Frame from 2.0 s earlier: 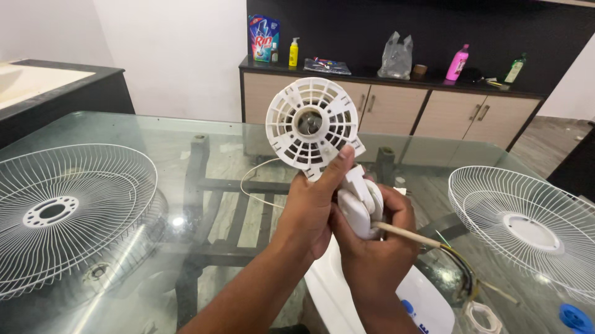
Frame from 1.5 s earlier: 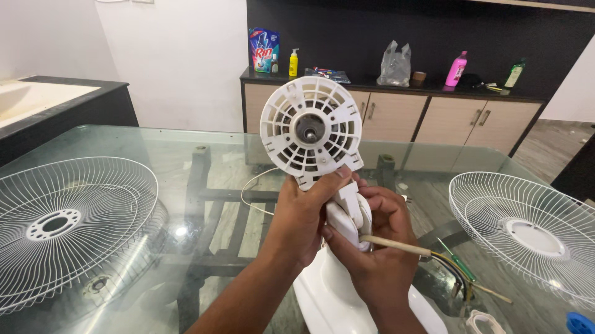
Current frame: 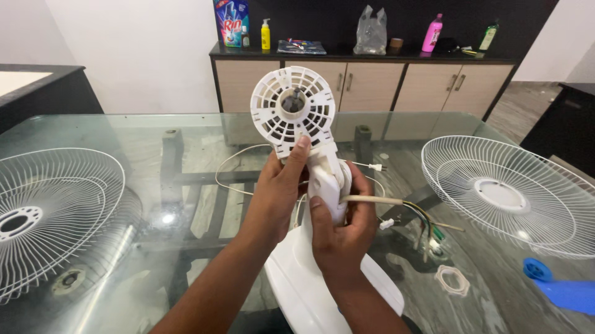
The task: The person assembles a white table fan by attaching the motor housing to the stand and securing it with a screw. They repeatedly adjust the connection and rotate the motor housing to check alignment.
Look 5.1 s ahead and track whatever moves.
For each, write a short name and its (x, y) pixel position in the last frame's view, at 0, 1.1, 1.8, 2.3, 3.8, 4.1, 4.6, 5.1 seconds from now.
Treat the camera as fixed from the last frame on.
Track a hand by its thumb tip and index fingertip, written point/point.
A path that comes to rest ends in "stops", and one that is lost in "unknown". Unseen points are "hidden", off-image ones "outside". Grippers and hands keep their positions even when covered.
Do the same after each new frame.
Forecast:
white fan motor housing: (293, 108) (297, 101) (268, 112) (271, 113) (272, 103) (268, 105) (257, 104) (246, 111)
white fan stand with blue buttons: (311, 269) (323, 278) (305, 267) (314, 270) (311, 286) (312, 291) (323, 293) (347, 275)
left hand: (300, 144)/(313, 148) (311, 153)/(301, 156) (303, 138)/(314, 149) (307, 146)/(310, 150) (313, 159)/(315, 155) (310, 158)/(309, 152) (295, 157)/(304, 160) (282, 169)/(296, 172)
right hand: (321, 201)/(347, 165) (356, 194)/(346, 174) (325, 215)/(329, 194) (329, 216)/(333, 191) (310, 221)/(342, 182) (304, 223)/(331, 190) (306, 222)/(334, 187) outside/(319, 310)

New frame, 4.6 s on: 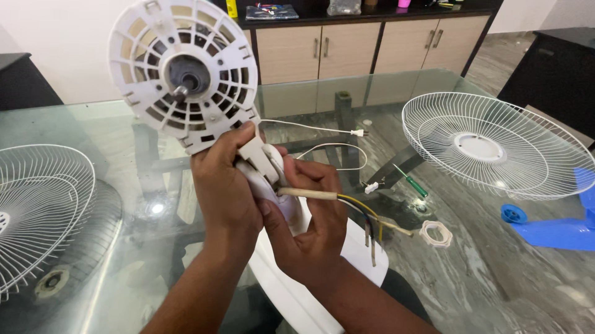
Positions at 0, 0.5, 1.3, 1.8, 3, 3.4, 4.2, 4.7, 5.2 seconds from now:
white fan motor housing: (184, 71) (171, 80) (136, 96) (70, 120) (67, 145) (102, 146) (64, 130) (39, 136) (11, 140)
white fan stand with blue buttons: (284, 274) (313, 251) (254, 237) (230, 220) (254, 213) (265, 215) (266, 216) (235, 235) (218, 251)
screw with white knob: (373, 186) (373, 186) (373, 186) (373, 186) hidden hidden (325, 110) (97, 187) (102, 198)
left hand: (241, 129)/(254, 131) (230, 145)/(247, 146) (100, 159)/(137, 146) (49, 193)/(57, 188) (91, 188)/(110, 173) (116, 184)/(132, 167) (94, 176)/(118, 156) (77, 193)/(102, 162) (65, 197)/(86, 167)
right hand: (262, 201)/(286, 158) (304, 328)/(284, 292) (292, 328)/(293, 315) (423, 130)/(408, 137) (323, 203)/(314, 192) (322, 201)/(315, 194) (322, 118)/(328, 98) (101, 192)/(81, 175) (109, 209)/(102, 191)

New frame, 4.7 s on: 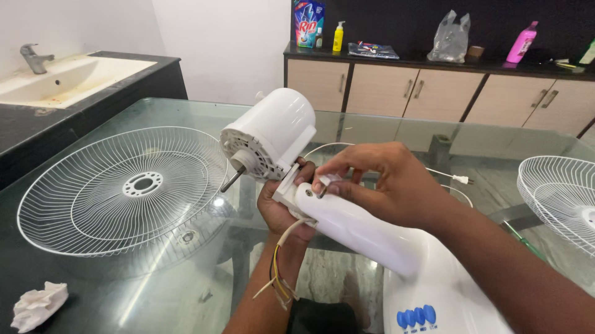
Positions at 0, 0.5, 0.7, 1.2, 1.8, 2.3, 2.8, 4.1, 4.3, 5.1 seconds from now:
white fan motor housing: (270, 133) (250, 131) (243, 132) (242, 139) (251, 137) (258, 149) (258, 146) stops
white fan stand with blue buttons: (402, 255) (381, 264) (378, 268) (375, 268) (392, 293) (388, 306) (387, 310) (387, 301) (390, 300) (386, 288)
screw with white knob: (326, 183) (301, 197) (289, 198) (284, 202) (315, 198) hidden hidden hidden hidden hidden
left hand: (278, 181)/(301, 162) (266, 182)/(287, 162) (265, 182)/(283, 162) (261, 184)/(279, 163) (260, 178)/(284, 163) (263, 185)/(284, 170) stops
right hand: (329, 188)/(317, 171) (314, 202)/(309, 185) (304, 204)/(305, 186) (306, 206)/(299, 184) (306, 199)/(303, 185) (297, 201)/(307, 193) (306, 215)/(302, 183) (301, 198)/(306, 180) (298, 194)/(301, 181) (290, 192)/(300, 180)

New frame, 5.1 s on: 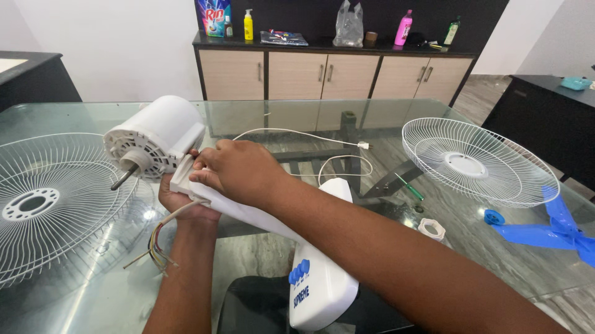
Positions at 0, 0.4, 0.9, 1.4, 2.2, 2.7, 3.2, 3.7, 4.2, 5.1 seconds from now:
white fan motor housing: (155, 135) (149, 135) (148, 136) (160, 126) (185, 122) (191, 120) (193, 122) (196, 114) (199, 115) (203, 92)
white fan stand with blue buttons: (303, 249) (301, 236) (297, 231) (295, 238) (297, 239) (295, 242) (295, 240) (296, 249) (296, 249) (279, 251)
screw with white knob: hidden (206, 173) (207, 175) hidden hidden (219, 171) (220, 171) (233, 168) (230, 168) (269, 177)
left hand: (171, 174)/(192, 155) (168, 172)/(188, 152) (168, 170)/(188, 152) (178, 162)/(200, 147) (180, 150)/(217, 147) (181, 148)/(217, 142) (180, 149)/(219, 145) (180, 145)/(226, 144) (177, 148)/(224, 141) (216, 144)/(247, 145)
right hand: (192, 177)/(204, 165) (206, 160)/(218, 170) (220, 188)/(189, 170) (203, 164)/(222, 174) (218, 171)/(244, 176) (232, 175)/(206, 163) (218, 178)/(225, 167) (239, 169)/(238, 167) (230, 183)/(228, 163) (253, 203)/(267, 156)

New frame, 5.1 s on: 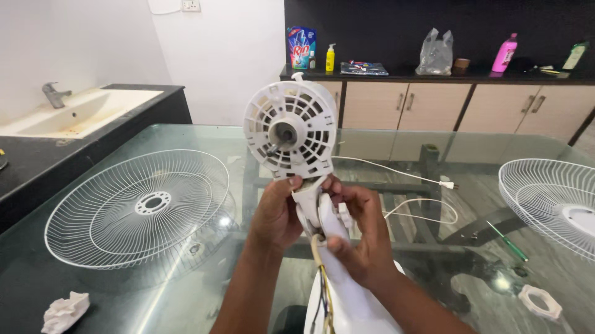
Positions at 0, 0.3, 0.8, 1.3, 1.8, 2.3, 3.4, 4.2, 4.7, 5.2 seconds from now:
white fan motor housing: (290, 128) (339, 122) (377, 116) (383, 113) (376, 110) (372, 113) (377, 112) (376, 99) (371, 105) (373, 105)
white fan stand with blue buttons: (349, 297) (360, 276) (363, 279) (362, 280) (347, 281) (353, 274) (356, 275) (357, 272) (359, 276) (362, 275)
screw with white knob: (344, 214) (374, 203) (380, 203) (385, 201) (384, 203) (383, 199) (387, 203) (384, 201) stops
left hand: (296, 177)/(325, 180) (339, 170)/(355, 168) (385, 163)/(381, 165) (387, 164)/(386, 160) (380, 166)/(383, 155) (374, 168)/(377, 158) (380, 168)/(384, 156) (375, 180)/(375, 164) (376, 177)/(371, 157) (378, 177)/(377, 164)
right hand: (326, 240)/(344, 192) (350, 232)/(348, 197) (349, 226)/(366, 188) (367, 219)/(366, 189) (380, 206)/(384, 197) (380, 209)/(383, 190) (392, 208)/(385, 200) (382, 208)/(379, 195) (385, 217)/(387, 186) (388, 208)/(391, 196)

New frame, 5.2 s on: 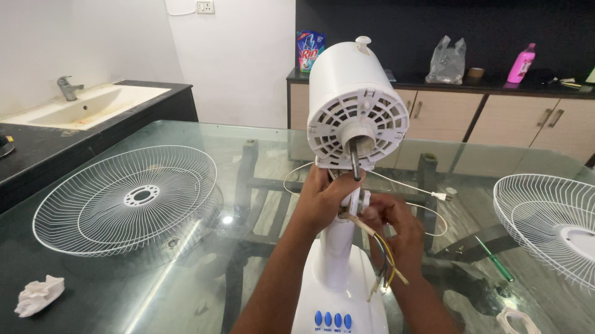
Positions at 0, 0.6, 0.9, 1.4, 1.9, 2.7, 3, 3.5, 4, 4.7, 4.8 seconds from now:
right hand: (367, 208)/(372, 197) (361, 208)/(365, 203) (364, 213)/(371, 188) (374, 201)/(362, 212) (365, 217)/(368, 187) (363, 219)/(370, 189) (363, 205)/(363, 195) (361, 214)/(365, 191) stops

